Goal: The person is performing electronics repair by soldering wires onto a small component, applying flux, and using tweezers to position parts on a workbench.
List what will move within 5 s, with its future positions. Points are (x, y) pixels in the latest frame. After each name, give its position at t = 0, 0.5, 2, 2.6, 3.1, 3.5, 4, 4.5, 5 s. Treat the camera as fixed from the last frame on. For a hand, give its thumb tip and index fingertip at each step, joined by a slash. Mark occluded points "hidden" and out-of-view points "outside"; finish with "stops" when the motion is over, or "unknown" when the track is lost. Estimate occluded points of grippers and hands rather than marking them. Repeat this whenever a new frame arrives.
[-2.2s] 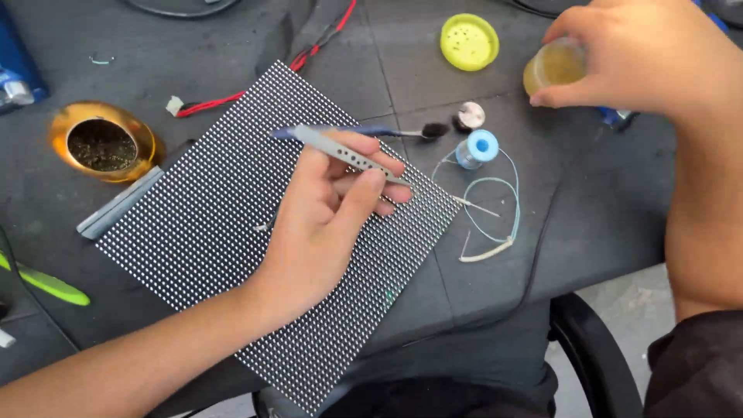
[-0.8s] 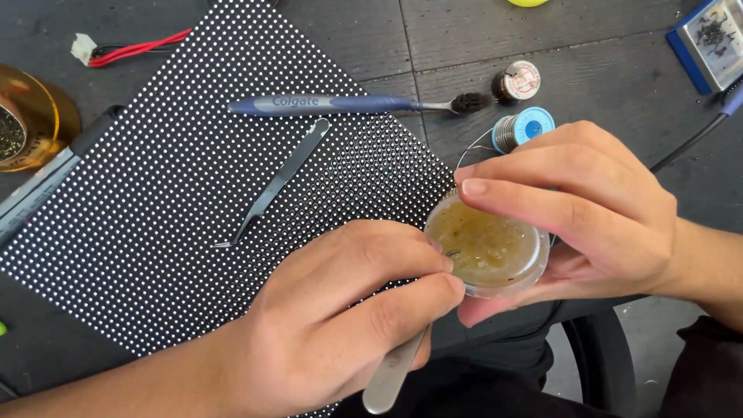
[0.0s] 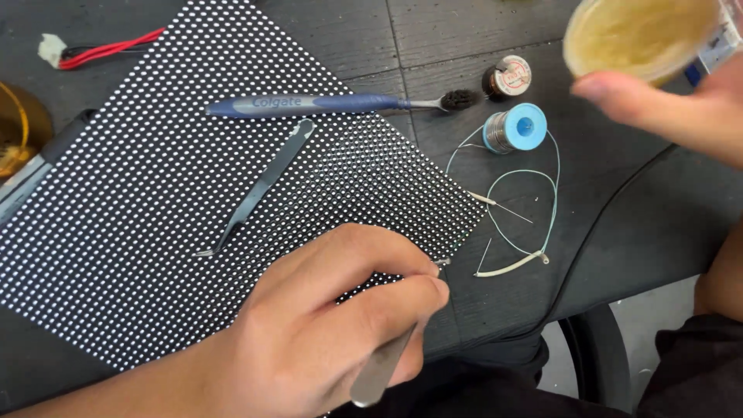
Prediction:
clear jar of yellow flux: (544, 146) (604, 60) (608, 66) stops
silver perforated tweezers: (395, 343) (436, 314) (444, 306) (443, 302) (442, 303) (443, 301) (442, 302) (439, 301) (443, 295)
left hand: (426, 305)/(430, 294) (473, 295)/(458, 290) (476, 305)/(464, 288) (461, 291)/(465, 255) (461, 288)/(467, 257) (461, 287)/(468, 258) (460, 287)/(466, 258) (469, 306)/(467, 279) (478, 308)/(471, 270)

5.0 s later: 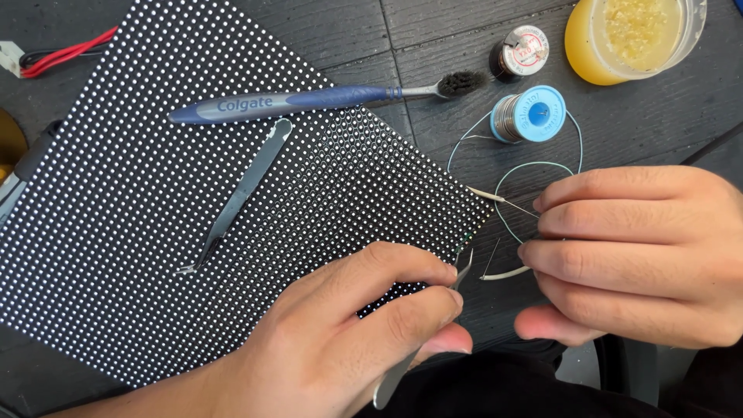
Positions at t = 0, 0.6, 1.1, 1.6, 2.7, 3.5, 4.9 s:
silver perforated tweezers: (420, 334) (421, 340) (426, 342) (411, 390) hidden hidden hidden
left hand: (463, 351)/(455, 305) (462, 353)/(454, 313) (465, 362)/(461, 322) (441, 381)/(473, 370) unknown
right hand: (516, 334)/(554, 280) (516, 333)/(554, 281) (519, 332)/(559, 279) (586, 302)/(606, 243) unknown

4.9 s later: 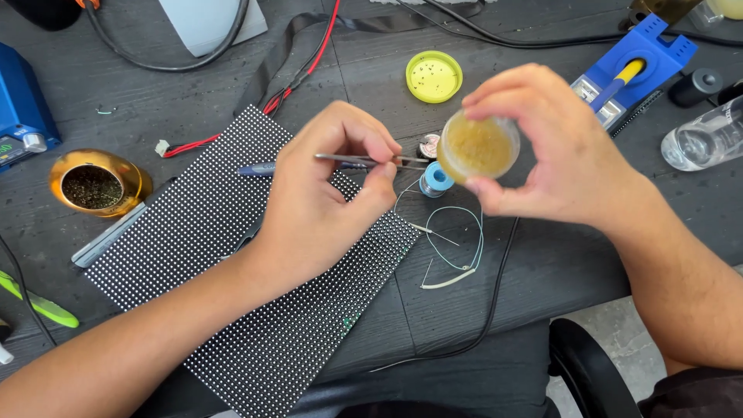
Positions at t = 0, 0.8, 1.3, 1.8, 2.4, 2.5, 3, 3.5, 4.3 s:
clear jar of yellow flux: (478, 146) (452, 140) (448, 178) stops
silver perforated tweezers: (369, 161) (337, 187) hidden hidden hidden hidden hidden hidden hidden
small copper wire spool: (430, 146) (430, 146) (430, 146) (430, 146) (443, 155) (438, 165) (440, 176) stops
left hand: (391, 166)/(386, 164) (333, 209)/(320, 193) (313, 220)/(305, 204) (329, 221)/(311, 199) (393, 197)/(399, 134) (399, 199)/(402, 149) (393, 188)/(394, 192) (400, 195)/(398, 191) (390, 182)/(377, 194)
right hand: (469, 174)/(472, 112) (473, 124)/(474, 113) (434, 192)/(441, 159) (450, 158)/(418, 141) (426, 172)/(426, 155) (421, 181)/(421, 164) (419, 202)/(424, 178) (423, 209)/(432, 150) (424, 202)/(429, 157)

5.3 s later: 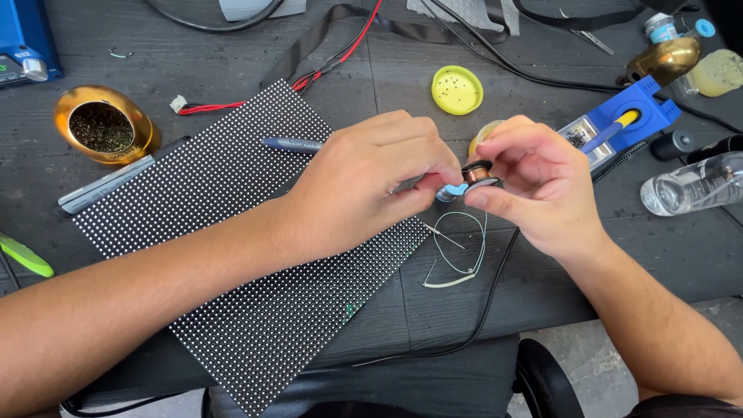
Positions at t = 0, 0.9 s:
left hand: (439, 170)/(452, 182) (446, 235)/(442, 236)
right hand: (469, 200)/(482, 155) (482, 195)/(466, 159)

